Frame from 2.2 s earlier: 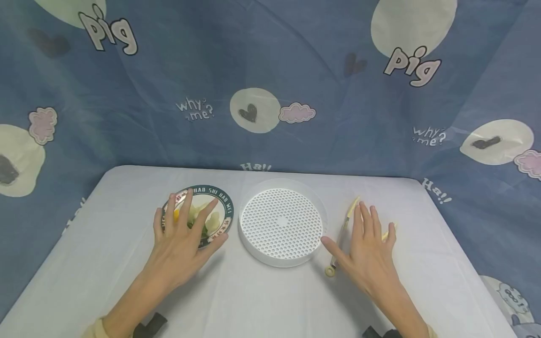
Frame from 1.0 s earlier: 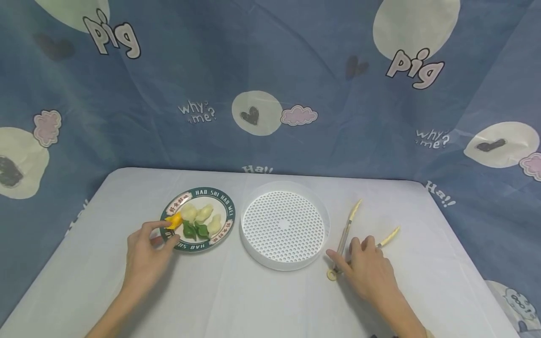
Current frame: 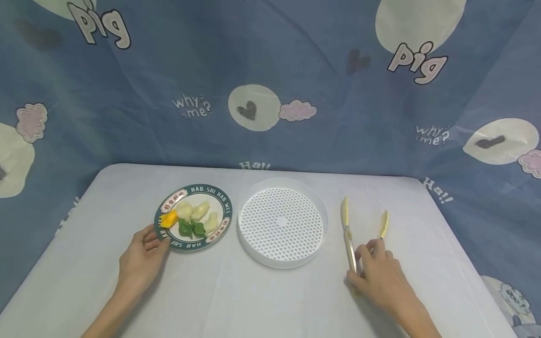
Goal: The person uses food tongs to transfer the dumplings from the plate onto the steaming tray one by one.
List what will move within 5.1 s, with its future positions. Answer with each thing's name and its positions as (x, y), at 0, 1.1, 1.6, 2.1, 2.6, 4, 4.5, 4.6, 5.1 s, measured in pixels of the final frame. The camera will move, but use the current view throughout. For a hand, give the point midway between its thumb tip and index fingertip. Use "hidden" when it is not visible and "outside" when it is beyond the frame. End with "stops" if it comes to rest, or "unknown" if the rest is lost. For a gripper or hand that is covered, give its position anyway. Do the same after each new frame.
metal tongs with pale yellow tips: (352, 250) (354, 249) (353, 248) (356, 247) (362, 233) (286, 246) (255, 251) (251, 250) (233, 254)
right hand: (343, 264) (358, 246) (353, 249) (357, 240) (362, 230) (286, 233) (264, 237) (260, 238) (244, 240)

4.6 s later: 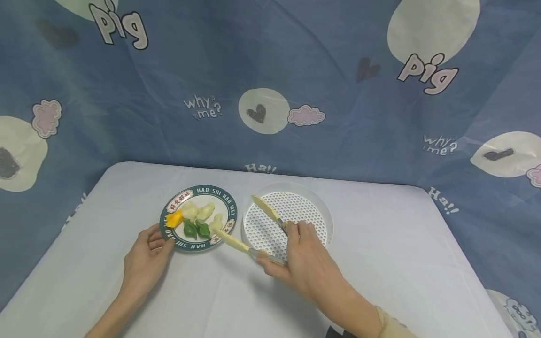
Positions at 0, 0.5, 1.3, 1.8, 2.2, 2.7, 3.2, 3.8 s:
metal tongs with pale yellow tips: (258, 253) (240, 256) (231, 241) stops
right hand: (266, 241) (249, 243) (237, 238) (238, 241) (238, 246) stops

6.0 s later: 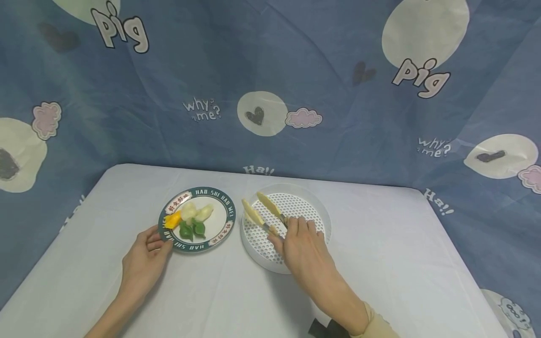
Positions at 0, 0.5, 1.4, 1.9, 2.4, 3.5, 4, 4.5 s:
metal tongs with pale yellow tips: (268, 227) (261, 231) (227, 246) (216, 246) (214, 248) (217, 248) (219, 247) (231, 239)
green dumpling: (199, 228) (199, 228) (199, 228) (199, 228) (199, 228) (201, 225) (202, 224) (212, 213)
right hand: (273, 234) (267, 232) (234, 246) (225, 245) (222, 248) (222, 251) (225, 250) (236, 243)

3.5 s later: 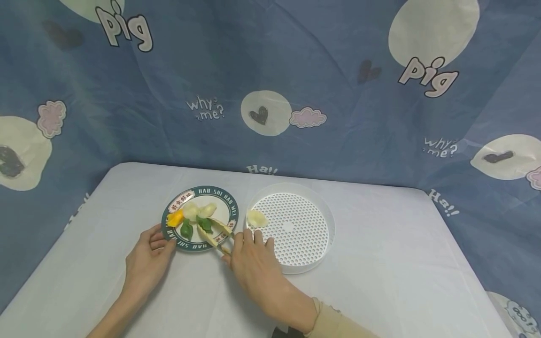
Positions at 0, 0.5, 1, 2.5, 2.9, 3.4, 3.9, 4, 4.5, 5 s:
metal tongs with pale yellow tips: (221, 248) (222, 247) (234, 239) (275, 217) (277, 217) (264, 221) (250, 229) (247, 230) (227, 244) (211, 253)
green dumpling: (205, 224) (206, 223) (216, 213) (264, 194) (267, 195) (270, 204) stops
right hand: (226, 251) (229, 250) (239, 243) (279, 223) (281, 224) (273, 222) (260, 229) (257, 231) (237, 243) (221, 250)

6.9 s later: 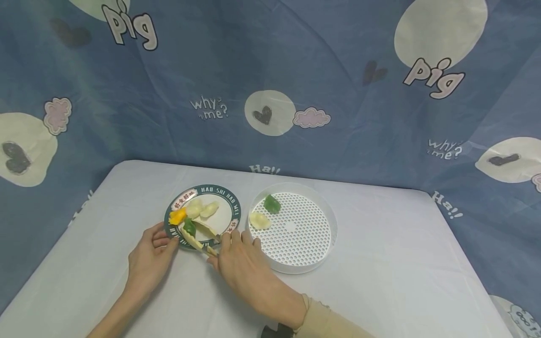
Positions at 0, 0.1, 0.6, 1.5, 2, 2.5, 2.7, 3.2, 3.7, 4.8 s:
metal tongs with pale yellow tips: (207, 250) (207, 250) (214, 249) (238, 236) (258, 227) (278, 220) (280, 221) (283, 222) (278, 227) (241, 234)
green dumpling: (190, 227) (190, 227) (194, 224) (220, 208) (243, 199) (264, 194) (266, 194) (271, 197) (262, 211) (262, 211)
right hand: (213, 250) (214, 250) (218, 248) (243, 238) (263, 229) (281, 226) (284, 229) (286, 231) (283, 231) (250, 232)

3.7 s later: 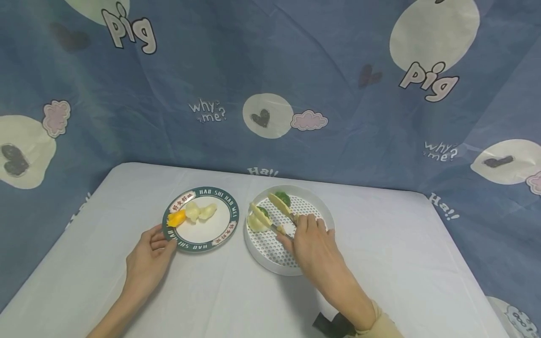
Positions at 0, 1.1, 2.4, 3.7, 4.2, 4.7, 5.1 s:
metal tongs with pale yellow tips: (276, 228) (239, 235) (219, 233) (230, 233) (242, 224) (238, 229) (244, 224)
white dumpling: (208, 212) (208, 212) (208, 212) (213, 212) (227, 205) (223, 216) (231, 207)
right hand: (281, 233) (248, 233) (227, 230) (237, 232) (249, 226) (243, 234) (249, 229)

